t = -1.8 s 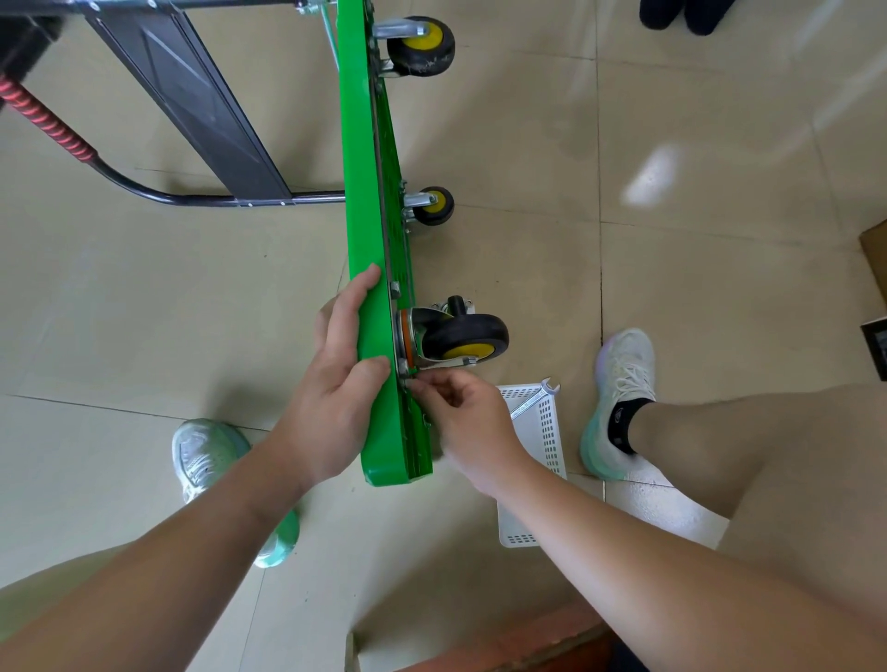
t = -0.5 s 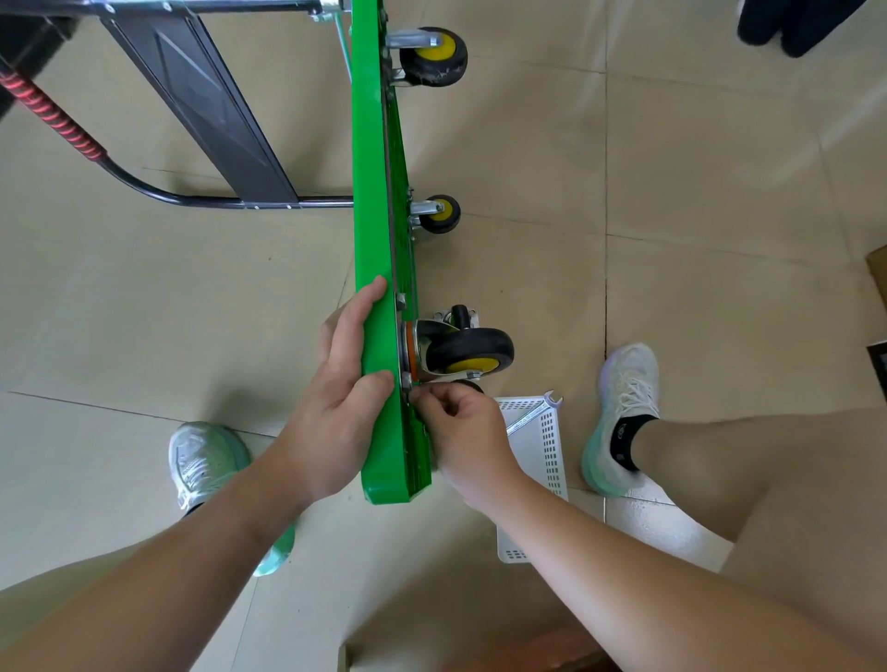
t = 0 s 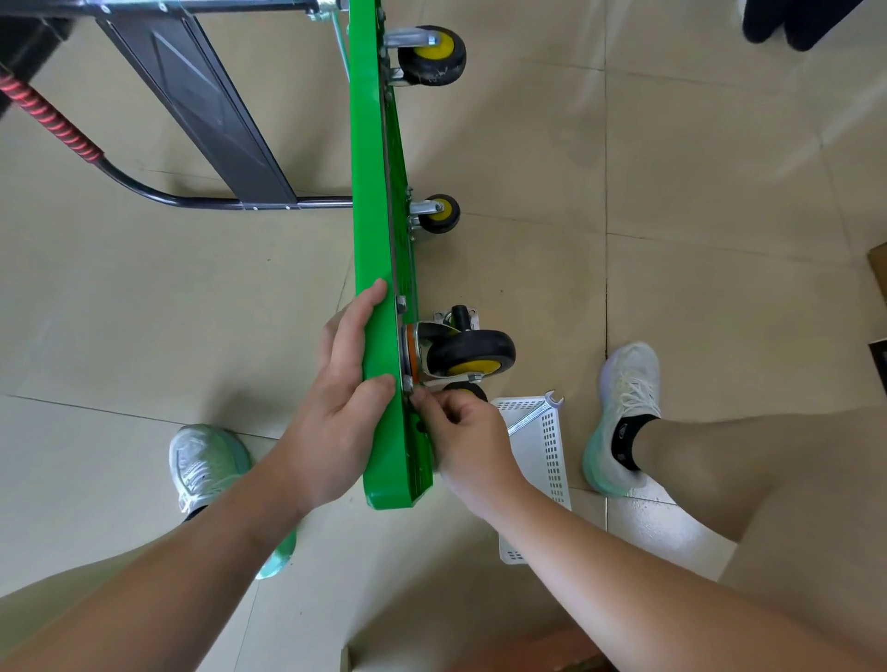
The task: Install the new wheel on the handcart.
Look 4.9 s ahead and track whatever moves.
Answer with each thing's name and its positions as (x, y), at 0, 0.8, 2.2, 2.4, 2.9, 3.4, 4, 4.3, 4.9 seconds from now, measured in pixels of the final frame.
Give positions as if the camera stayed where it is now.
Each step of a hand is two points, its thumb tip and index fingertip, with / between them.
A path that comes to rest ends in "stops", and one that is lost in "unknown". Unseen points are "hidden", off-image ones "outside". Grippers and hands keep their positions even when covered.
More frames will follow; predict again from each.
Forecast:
right hand: (414, 392)/(411, 414) (414, 393)/(409, 405) (412, 388)/(410, 419) (413, 398)/(407, 397) (416, 393)/(400, 402) (412, 393)/(402, 406) (409, 399)/(407, 396) (414, 396)/(406, 400) (412, 392)/(406, 375)

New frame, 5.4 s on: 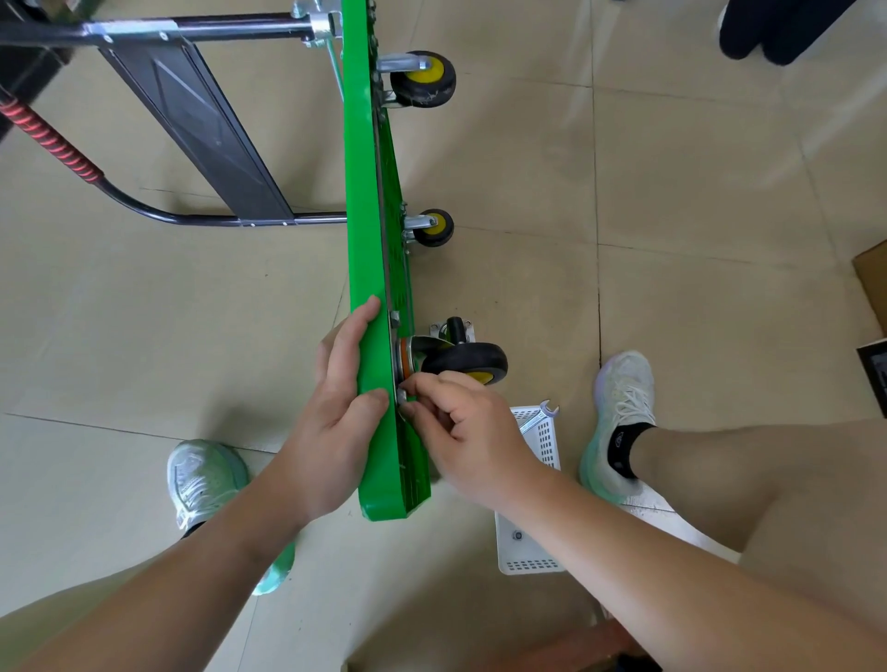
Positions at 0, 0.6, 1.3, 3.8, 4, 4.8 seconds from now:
small metal nut: (517, 535) (517, 535) hidden (518, 523) (513, 502) (443, 287)
right hand: (410, 399)/(402, 396) (407, 402)/(401, 392) (406, 396)/(395, 408) (519, 517)/(519, 519) (514, 496)/(518, 498) (436, 306)/(438, 281)

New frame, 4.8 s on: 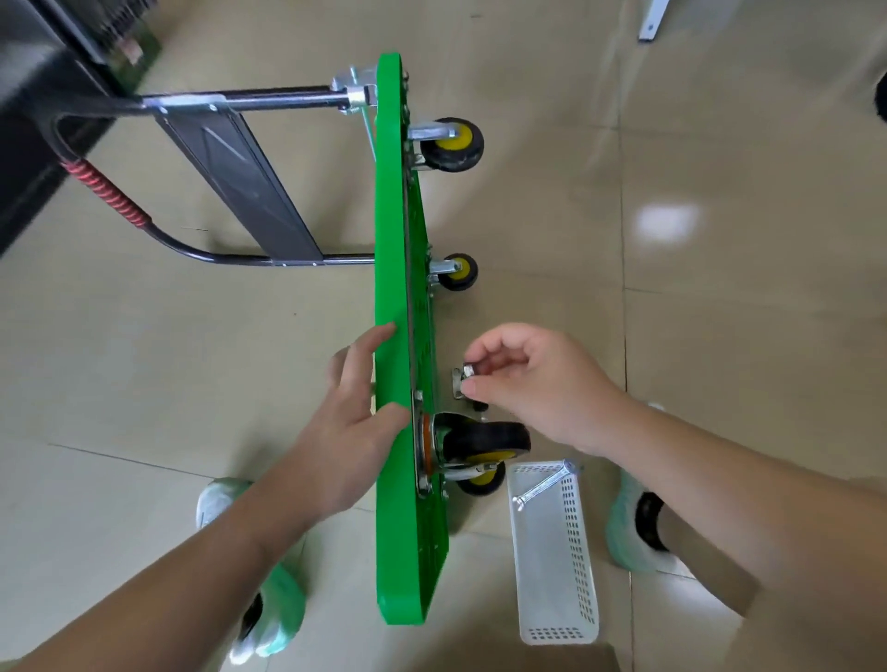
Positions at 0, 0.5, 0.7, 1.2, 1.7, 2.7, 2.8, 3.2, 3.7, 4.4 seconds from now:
small metal nut: (468, 371) (444, 392) (433, 393) (425, 399) stops
right hand: (461, 392)/(464, 368) (436, 399)/(441, 388) (422, 403)/(429, 391) (417, 409)/(421, 403) (423, 411)/(427, 404) (416, 397)/(423, 404) (418, 403)/(427, 410) (421, 393)/(442, 423) (413, 391)/(425, 420) (416, 392)/(430, 419)

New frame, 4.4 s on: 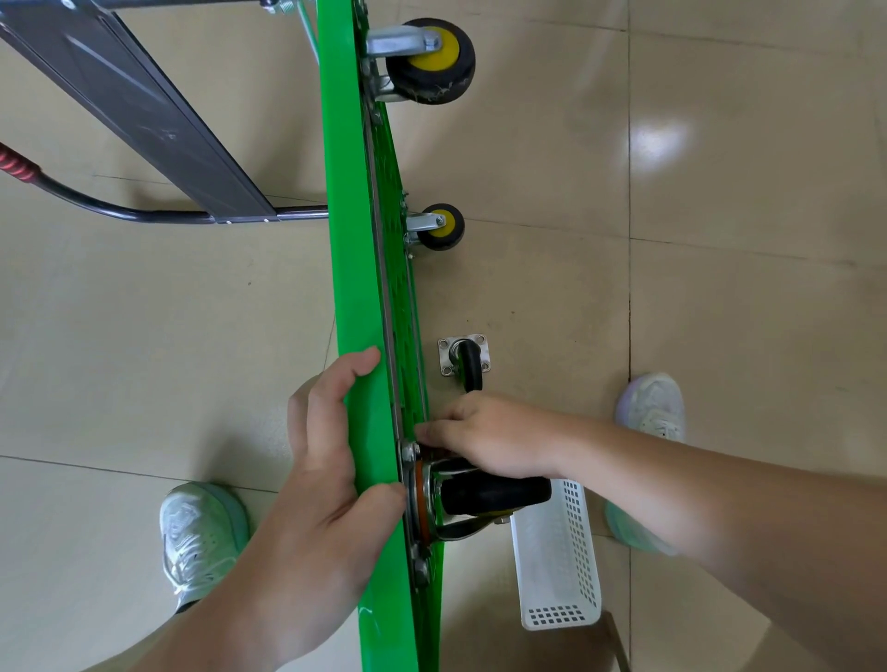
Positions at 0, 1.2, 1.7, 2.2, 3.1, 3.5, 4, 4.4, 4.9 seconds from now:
silver open-end wrench: (549, 482) (549, 482) (549, 482) (549, 482) (549, 482) (549, 482) (552, 479) (610, 498) (686, 671)
left hand: (387, 495)/(392, 357) (388, 495)/(395, 359) (386, 497)/(395, 359) (386, 495)/(398, 367) (403, 562)/(367, 431) (406, 586)/(372, 446) (400, 572)/(370, 436) (407, 562)/(371, 418) (397, 533)/(363, 432)
right hand: (402, 430)/(423, 456) (404, 437)/(417, 449) (403, 438)/(415, 453) (399, 436)/(420, 460) (548, 491)/(557, 505) (541, 472)/(548, 478) (550, 463)/(549, 466) (605, 444)/(592, 450) (613, 529)/(596, 497)

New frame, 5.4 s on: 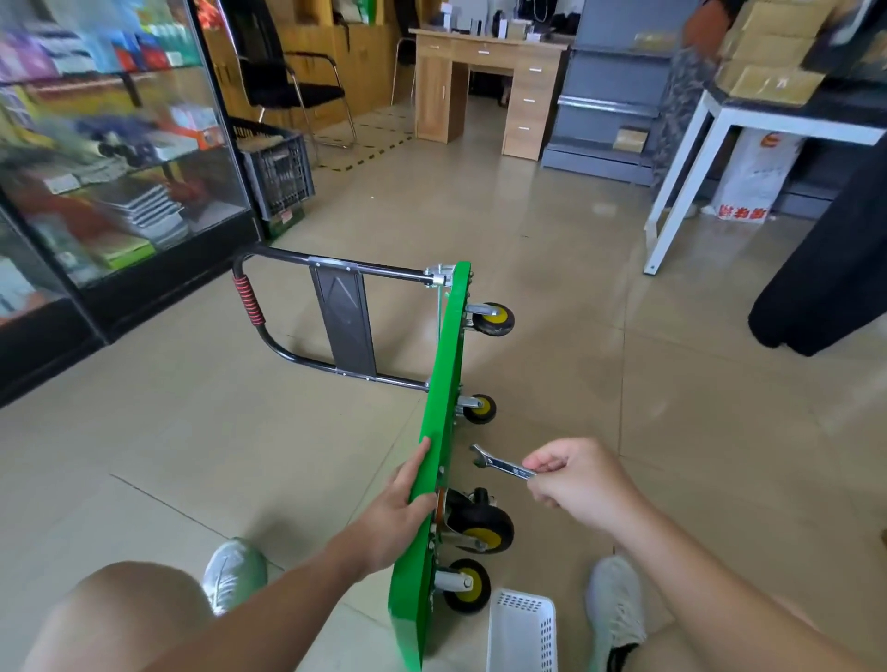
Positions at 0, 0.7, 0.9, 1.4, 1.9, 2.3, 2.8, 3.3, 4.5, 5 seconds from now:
silver open-end wrench: (513, 468) (485, 421) (466, 414) (450, 403) (433, 403) (431, 410) (447, 402) (448, 403) (453, 411) (461, 397)
right hand: (536, 489)/(522, 467) (490, 407)/(481, 399) (465, 403)/(457, 396) (448, 405)/(445, 396) (441, 419)/(434, 408) (450, 435)/(442, 419) (457, 402)/(451, 392) (456, 396)/(449, 389) (463, 398)/(458, 397) (475, 386)/(470, 375)

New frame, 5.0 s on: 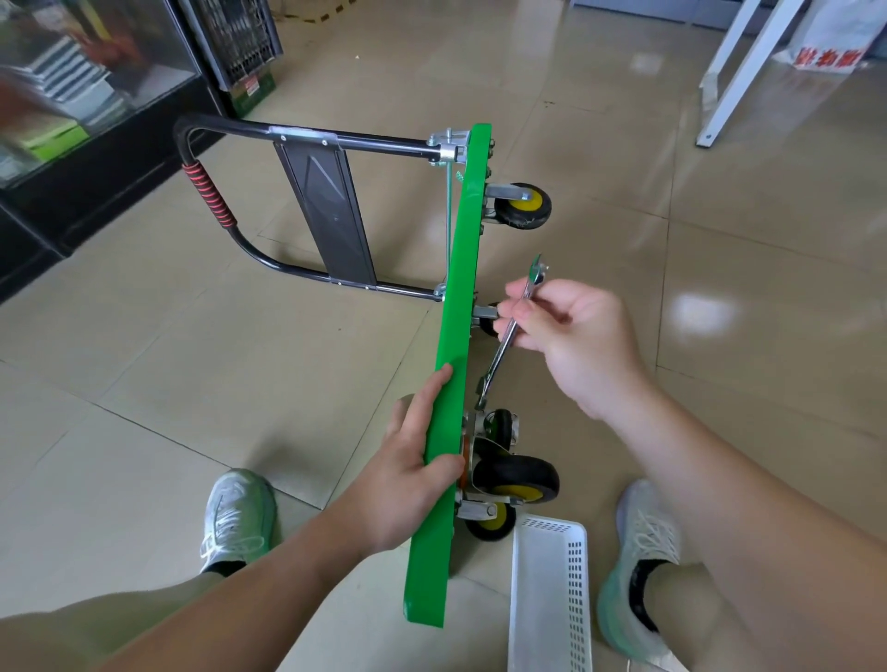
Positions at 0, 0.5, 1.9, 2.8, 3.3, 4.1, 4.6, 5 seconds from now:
silver open-end wrench: (509, 337) (490, 376) (495, 365) (490, 358) (502, 343) (480, 356) (481, 356) (493, 328)
right hand: (515, 305)/(508, 289) (487, 372)/(477, 353) (489, 368)/(481, 347) (491, 321)/(487, 322) (502, 323)/(499, 305) (477, 340)/(468, 321) (478, 318)/(477, 316) (495, 298)/(488, 291)

